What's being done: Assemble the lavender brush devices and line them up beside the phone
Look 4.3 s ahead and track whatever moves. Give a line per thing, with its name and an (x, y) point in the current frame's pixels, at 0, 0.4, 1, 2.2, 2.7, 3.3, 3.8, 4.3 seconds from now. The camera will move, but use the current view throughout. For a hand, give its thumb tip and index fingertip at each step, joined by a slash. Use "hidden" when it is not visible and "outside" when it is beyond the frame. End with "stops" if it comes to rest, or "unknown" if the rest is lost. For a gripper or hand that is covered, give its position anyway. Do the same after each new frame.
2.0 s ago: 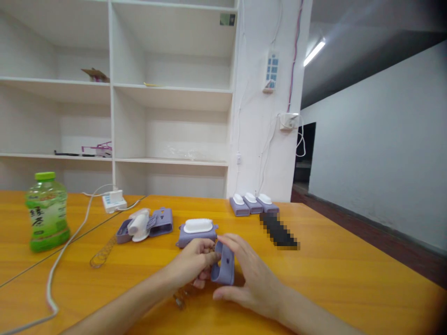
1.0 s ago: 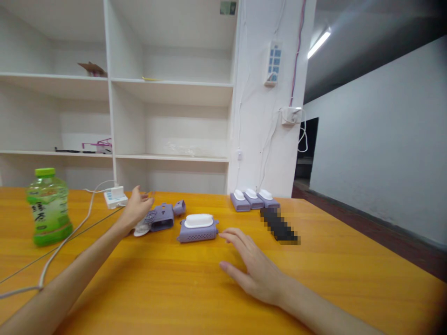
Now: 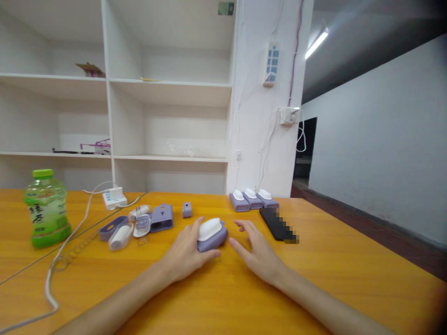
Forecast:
lavender device with white brush head: (212, 235) (232, 249) (232, 265) (227, 262) (225, 261) (222, 241) (229, 248) (230, 253)
left hand: (216, 250)/(205, 216) (242, 285)/(224, 229) (231, 285)/(230, 232) (234, 278)/(225, 232) (234, 274)/(224, 228) (219, 230)/(229, 232) (223, 232)/(236, 243) (215, 233)/(223, 225)
right hand: (234, 240)/(234, 224) (229, 255)/(241, 218) (235, 285)/(229, 227) (229, 271)/(218, 231) (227, 269)/(220, 227) (235, 274)/(231, 224) (225, 275)/(231, 227) (224, 283)/(233, 236)

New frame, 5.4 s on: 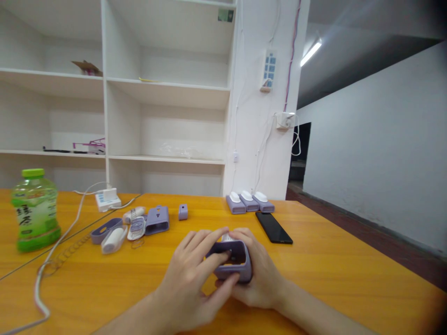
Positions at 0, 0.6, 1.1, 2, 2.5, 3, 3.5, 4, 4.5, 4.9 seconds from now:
lavender device with white brush head: (231, 258) (231, 256) (232, 258) (238, 279) (231, 285) (229, 264) (226, 260) (225, 259) (224, 260) (223, 263)
left hand: (230, 275)/(233, 260) (234, 273)/(232, 255) (237, 274)/(231, 263) (230, 297)/(236, 292) (235, 312)/(228, 241) (231, 276)/(232, 241) (219, 258)/(228, 238) (216, 254)/(218, 249) (220, 271)/(230, 232) (216, 270)/(232, 236)
right hand: (227, 283)/(231, 237) (229, 278)/(230, 236) (229, 282)/(231, 237) (230, 311)/(234, 248) (236, 297)/(233, 258) (232, 269)/(226, 237) (234, 263)/(224, 239) (237, 256)/(229, 245) (237, 261)/(222, 232) (237, 264)/(225, 239)

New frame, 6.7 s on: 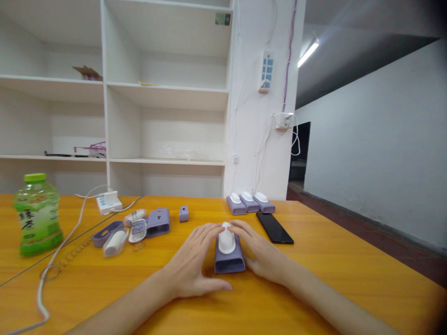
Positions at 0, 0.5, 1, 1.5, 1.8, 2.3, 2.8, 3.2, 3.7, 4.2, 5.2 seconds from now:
lavender device with white brush head: (228, 249) (229, 248) (222, 273) (223, 273) (220, 278) (218, 275) (214, 272) (214, 272) (216, 273) (219, 273) (215, 270)
left hand: (229, 290)/(227, 230) (226, 257)/(221, 222) (220, 301)/(222, 231) (218, 298)/(226, 234) (217, 308)/(220, 234) (216, 314)/(212, 226) (215, 300)/(212, 230) (217, 302)/(215, 234) (221, 302)/(220, 239) (217, 313)/(215, 231) (225, 292)/(216, 232)
right hand: (249, 254)/(229, 230) (232, 259)/(231, 222) (229, 308)/(222, 233) (235, 301)/(225, 231) (226, 305)/(223, 232) (215, 297)/(220, 229) (207, 289)/(217, 230) (206, 286)/(215, 231) (209, 283)/(216, 232) (212, 294)/(210, 251) (213, 279)/(208, 238)

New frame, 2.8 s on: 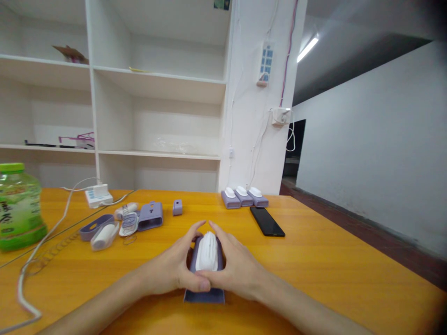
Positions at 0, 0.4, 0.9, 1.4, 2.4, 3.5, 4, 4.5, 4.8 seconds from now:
lavender device with white brush head: (207, 264) (207, 264) (208, 265) (211, 265) (208, 262) (206, 261) (208, 255) (220, 237) (223, 241)
left hand: (207, 291)/(205, 223) (209, 293)/(209, 227) (212, 293)/(213, 231) (208, 304)/(208, 224) (217, 283)/(209, 225) (216, 278)/(211, 235) (219, 264)/(208, 230) (197, 226)/(199, 225) (200, 246)/(209, 233)
right hand: (199, 281)/(210, 223) (198, 278)/(209, 224) (201, 275)/(209, 225) (204, 286)/(203, 243) (205, 271)/(202, 231) (206, 268)/(200, 233) (209, 260)/(207, 224) (233, 226)/(234, 225) (225, 236)/(227, 220)

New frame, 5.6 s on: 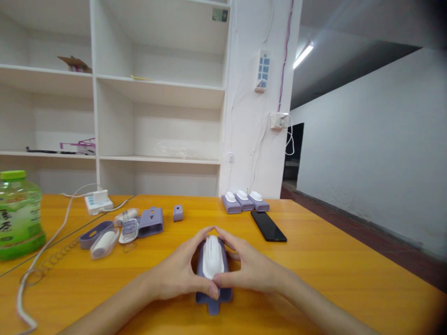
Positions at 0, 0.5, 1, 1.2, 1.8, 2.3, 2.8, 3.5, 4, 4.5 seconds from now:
lavender device with white brush head: (213, 267) (211, 270) (210, 261) (212, 261) (215, 263) (217, 261) (214, 261) (219, 269) (223, 271) (219, 270)
left hand: (215, 297)/(213, 227) (218, 287)/(212, 230) (211, 299)/(208, 233) (214, 295)/(212, 245) (209, 276)/(218, 250) (211, 274)/(220, 248) (210, 273)/(219, 241) (210, 278)/(213, 264) (211, 300)/(213, 234) (223, 310)/(219, 236)
right hand: (217, 289)/(213, 229) (213, 289)/(208, 236) (219, 276)/(213, 235) (222, 301)/(212, 235) (219, 277)/(211, 246) (220, 276)/(211, 250) (222, 290)/(212, 238) (204, 278)/(223, 228) (219, 288)/(220, 229) (217, 288)/(217, 233)

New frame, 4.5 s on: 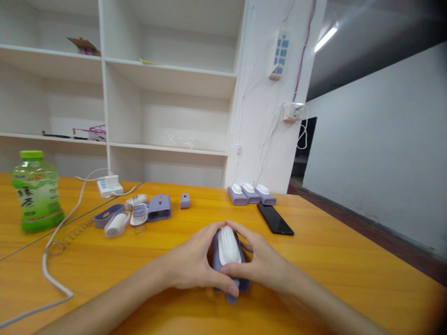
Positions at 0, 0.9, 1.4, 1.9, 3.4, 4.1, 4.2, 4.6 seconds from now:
lavender device with white brush head: (229, 257) (229, 260) (227, 260) (225, 247) (229, 258) (247, 269) (248, 269) (248, 275)
left hand: (234, 294)/(229, 224) (244, 299)/(231, 226) (241, 282)/(228, 226) (237, 257)/(220, 220) (224, 254)/(227, 218) (239, 308)/(238, 220) (239, 307)/(238, 221) (243, 313)/(237, 225)
right hand: (227, 274)/(226, 222) (232, 276)/(227, 224) (231, 271)/(226, 224) (235, 256)/(224, 224) (238, 253)/(243, 207) (240, 232)/(230, 225) (238, 233)/(230, 228) (239, 233)/(227, 235)

